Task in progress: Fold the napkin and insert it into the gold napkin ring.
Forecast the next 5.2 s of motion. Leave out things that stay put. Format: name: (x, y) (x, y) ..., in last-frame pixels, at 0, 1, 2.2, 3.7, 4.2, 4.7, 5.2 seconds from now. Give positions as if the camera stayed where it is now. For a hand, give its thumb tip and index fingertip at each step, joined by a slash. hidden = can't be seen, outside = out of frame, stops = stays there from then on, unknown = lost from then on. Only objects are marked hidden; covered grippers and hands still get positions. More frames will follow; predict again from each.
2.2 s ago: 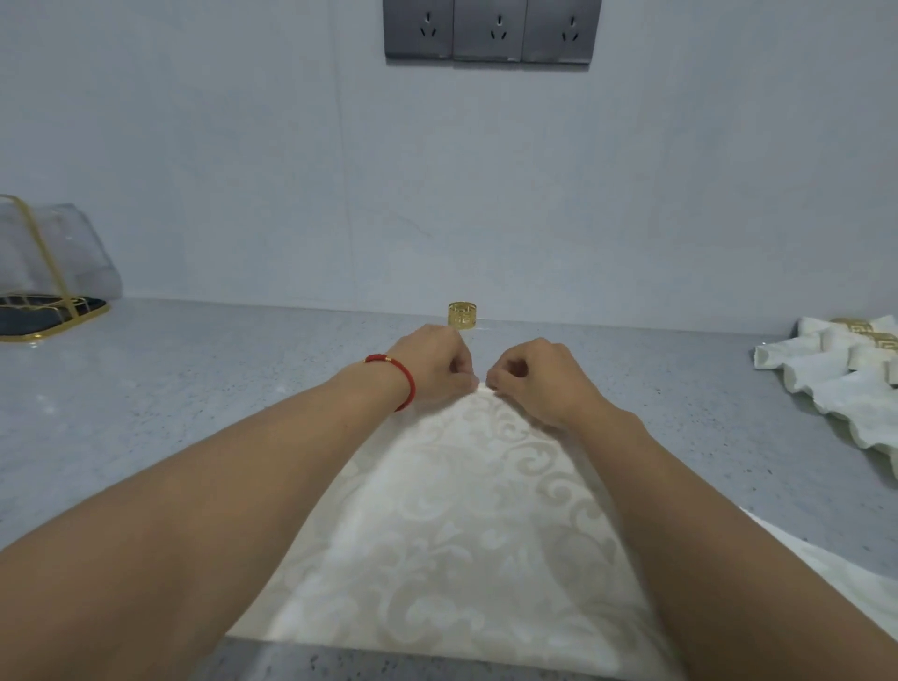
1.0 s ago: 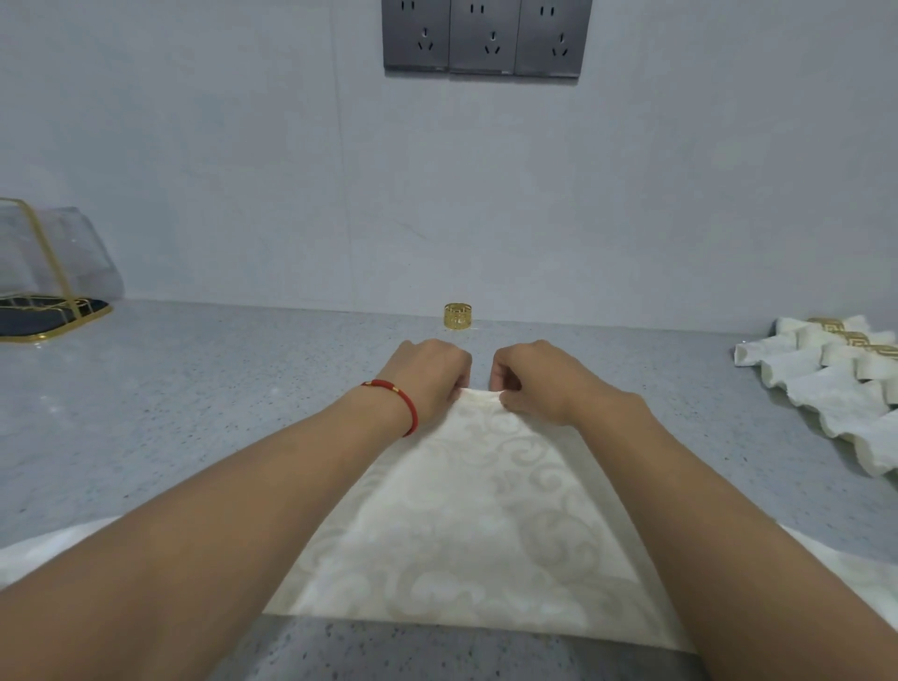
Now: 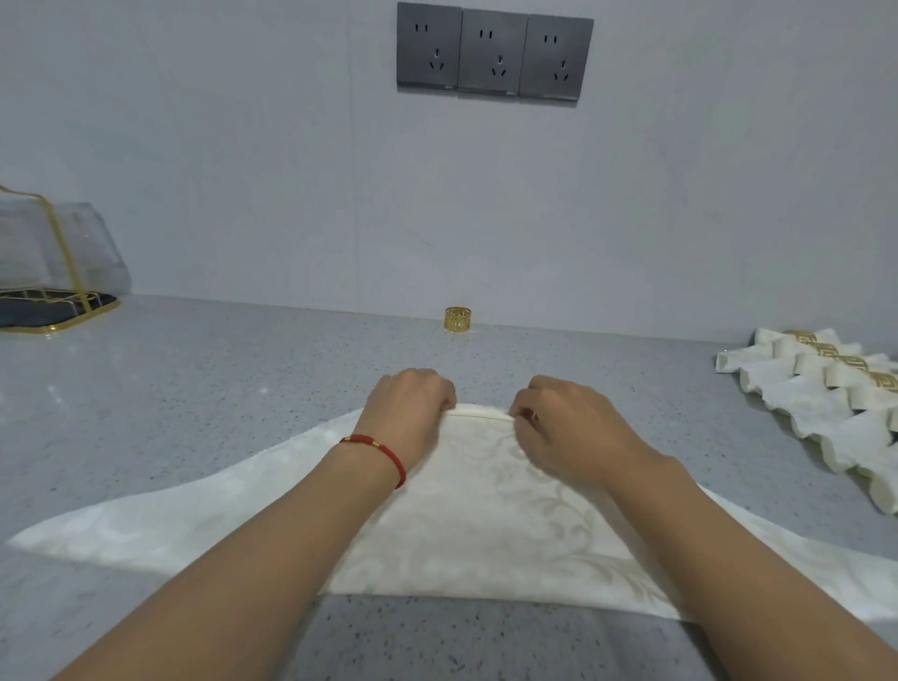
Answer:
cream patterned cloth napkin: (477, 511) (474, 512) (479, 509) (479, 488) (480, 480) (489, 461) (486, 469)
left hand: (434, 397)/(451, 403) (419, 409)/(430, 409) (415, 429)/(432, 435) (415, 438)/(431, 434) (417, 447)/(432, 455) (419, 428)/(438, 434) (426, 449)/(440, 450)
right hand: (522, 409)/(519, 420) (529, 421)/(523, 425) (534, 441)/(531, 439) (533, 461)/(531, 455) (536, 455)/(536, 456) (553, 446)/(551, 442) (546, 461)/(532, 447)

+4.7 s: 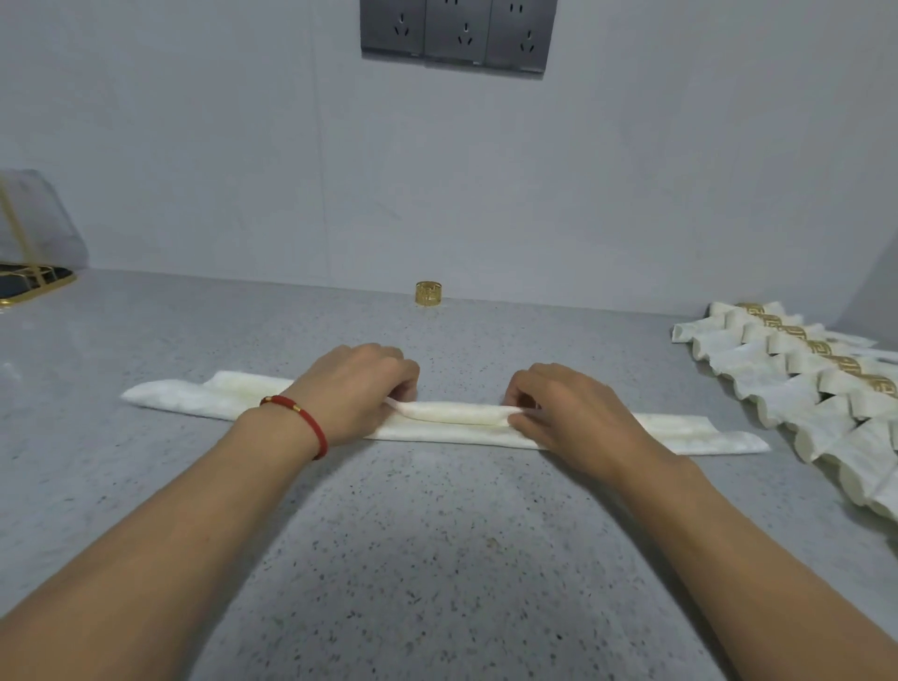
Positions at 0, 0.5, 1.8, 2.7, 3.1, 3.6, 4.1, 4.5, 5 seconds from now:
cream patterned cloth napkin: (452, 424) (448, 431) (423, 439) (504, 429) (493, 428) (474, 425) (469, 434) (457, 432) (445, 429)
left hand: (385, 394)/(402, 399) (391, 413)/(404, 413) (420, 429)/(407, 414) (445, 419)/(425, 426) (453, 420)/(423, 417) (452, 421)/(423, 418) (449, 420)/(421, 423) (458, 426)/(433, 432) (431, 424)/(429, 408)
right hand: (512, 409)/(511, 406) (504, 422)/(492, 410) (431, 422)/(465, 373) (530, 409)/(532, 417) (523, 407)/(538, 408) (511, 387)/(510, 376) (493, 427)/(495, 418) (464, 433)/(479, 422) (461, 448)/(447, 416)

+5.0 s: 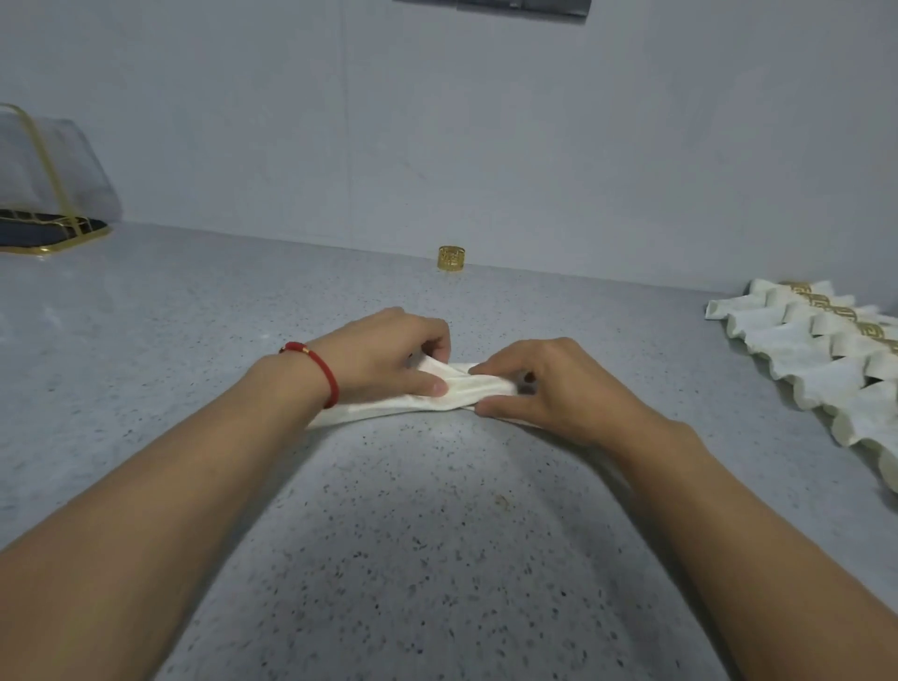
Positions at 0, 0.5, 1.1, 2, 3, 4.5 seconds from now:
cream patterned cloth napkin: (460, 388) (466, 372) (467, 349) (440, 305) (430, 290) (512, 315)
gold napkin ring: (450, 258) (450, 258) (450, 258) (453, 266) (599, 333) (550, 313)
left hand: (446, 382)/(445, 367) (446, 372)/(461, 354) (461, 341)/(447, 346) (432, 304)/(425, 299) (414, 305)/(409, 303) (492, 337)/(487, 324)
right hand: (475, 407)/(463, 376) (469, 379)/(467, 337) (473, 340)/(467, 340) (454, 263)/(463, 267) (597, 329)/(620, 311) (548, 321)/(578, 307)

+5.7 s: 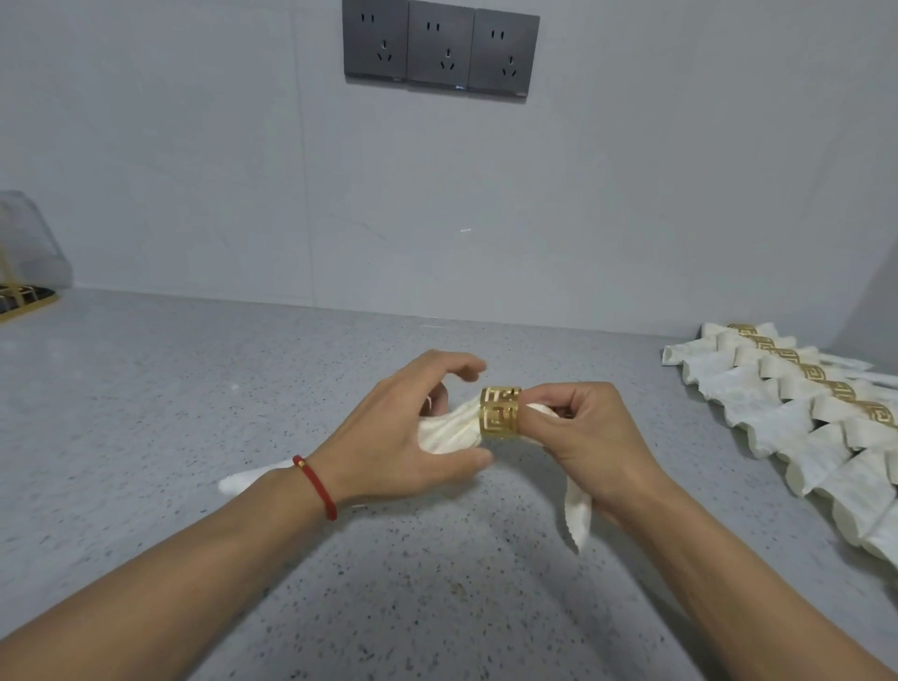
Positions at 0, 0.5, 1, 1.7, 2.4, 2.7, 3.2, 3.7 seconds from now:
cream patterned cloth napkin: (470, 423) (488, 404) (473, 415) (483, 404) outside outside outside outside
gold napkin ring: (500, 411) (459, 407) (483, 410) (496, 400) outside outside outside outside
left hand: (486, 444)/(487, 371) (465, 422)/(466, 391) (453, 410)/(463, 379) (466, 393)/(457, 374) (839, 515)/(835, 514) outside outside outside
right hand: (505, 414)/(501, 410) (528, 388)/(525, 388) (536, 382)/(524, 398) (526, 374)/(516, 388) outside outside outside outside

